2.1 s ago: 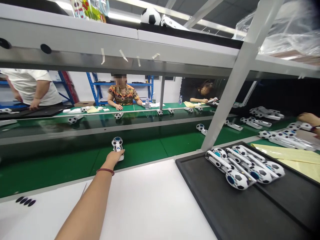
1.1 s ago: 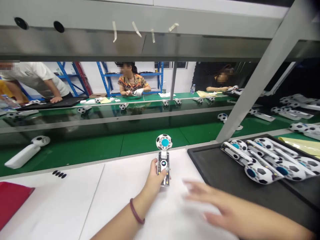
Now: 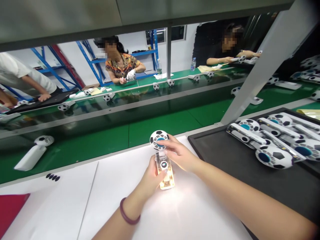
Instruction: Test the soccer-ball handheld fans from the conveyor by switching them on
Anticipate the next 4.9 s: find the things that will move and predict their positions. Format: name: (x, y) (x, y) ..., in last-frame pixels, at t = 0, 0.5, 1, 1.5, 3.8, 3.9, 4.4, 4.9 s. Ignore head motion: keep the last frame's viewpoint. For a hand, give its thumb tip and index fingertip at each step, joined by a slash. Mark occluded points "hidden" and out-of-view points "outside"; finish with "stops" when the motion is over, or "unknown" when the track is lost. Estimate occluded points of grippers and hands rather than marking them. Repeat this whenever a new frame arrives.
soccer-ball handheld fan: (163, 161) (163, 161) (163, 159) (164, 161) (157, 119) (156, 118) (162, 111) (162, 111)
soccer-ball handheld fan: (34, 154) (34, 154) (34, 154) (34, 154) (34, 154) (34, 154) (34, 154) (104, 137)
left hand: (168, 168)/(163, 155) (168, 169)/(163, 153) (168, 171)/(164, 154) (169, 174)/(164, 154) (169, 178)/(169, 174) (168, 176)/(168, 172) (149, 165)/(156, 159) (103, 137)/(100, 136)
right hand: (165, 151)/(156, 143) (165, 151)/(155, 144) (166, 151)/(156, 142) (159, 158)/(156, 154) (154, 118)/(156, 116) (157, 116)/(159, 112) (160, 135)/(157, 135) (160, 133)/(157, 134)

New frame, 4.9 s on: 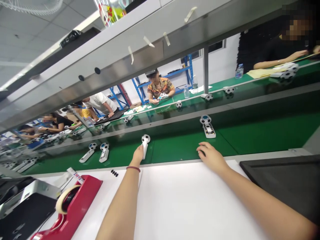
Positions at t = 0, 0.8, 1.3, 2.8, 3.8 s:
soccer-ball handheld fan: (145, 146) (186, 165) (195, 169) (192, 172) (192, 173)
left hand: (147, 147)/(145, 146) (186, 177)/(178, 162) (189, 177)/(182, 164) (196, 178)/(190, 166) (196, 183)/(190, 165)
right hand: (200, 151)/(197, 151) (189, 159)/(184, 145) (191, 154)/(185, 150) (189, 161)/(181, 157) (190, 161)/(180, 157)

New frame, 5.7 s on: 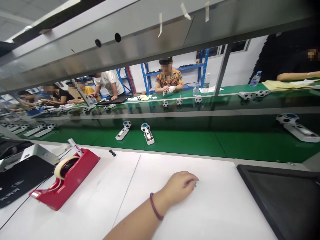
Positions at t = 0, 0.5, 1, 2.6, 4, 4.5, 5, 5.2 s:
soccer-ball handheld fan: hidden (220, 138) (251, 140) stops
soccer-ball handheld fan: (147, 133) (147, 133) (159, 133) (248, 141) hidden (227, 177) (222, 163) (219, 157)
soccer-ball handheld fan: (123, 131) (123, 131) (123, 131) (149, 130) (166, 161) (180, 167) (181, 166) (183, 166)
left hand: (191, 184)/(199, 183) (188, 182)/(197, 184) (174, 150)/(175, 145) (151, 125)/(150, 130) (156, 146)/(162, 144) (176, 162)/(178, 165) (183, 172)/(180, 163) (186, 175)/(181, 163)

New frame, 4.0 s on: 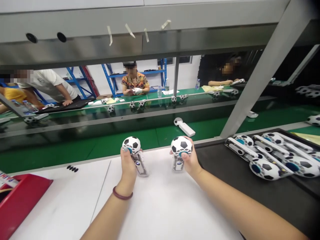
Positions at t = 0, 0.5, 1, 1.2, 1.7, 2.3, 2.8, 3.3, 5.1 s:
soccer-ball handheld fan: (179, 153) (170, 149) (169, 146) (169, 146) (169, 146) (168, 146) (168, 146) (168, 146) (178, 140)
soccer-ball handheld fan: (135, 156) (145, 156) (144, 151) (145, 150) (146, 149) (148, 149) (147, 148) (148, 148) (135, 145)
left hand: (124, 146)/(131, 143) (145, 155)/(149, 158) (152, 162)/(149, 156) (154, 164)/(150, 156) (154, 164)/(150, 156) (155, 165)/(151, 156) (153, 163)/(150, 155) (154, 163)/(150, 156) (135, 155)/(144, 149)
right hand: (181, 152)/(181, 139) (167, 146)/(169, 148) (171, 153)/(170, 147) (169, 153)/(169, 147) (169, 151)/(170, 147) (167, 154)/(167, 147) (167, 152)/(168, 145) (167, 153)/(168, 146) (186, 142)/(176, 140)

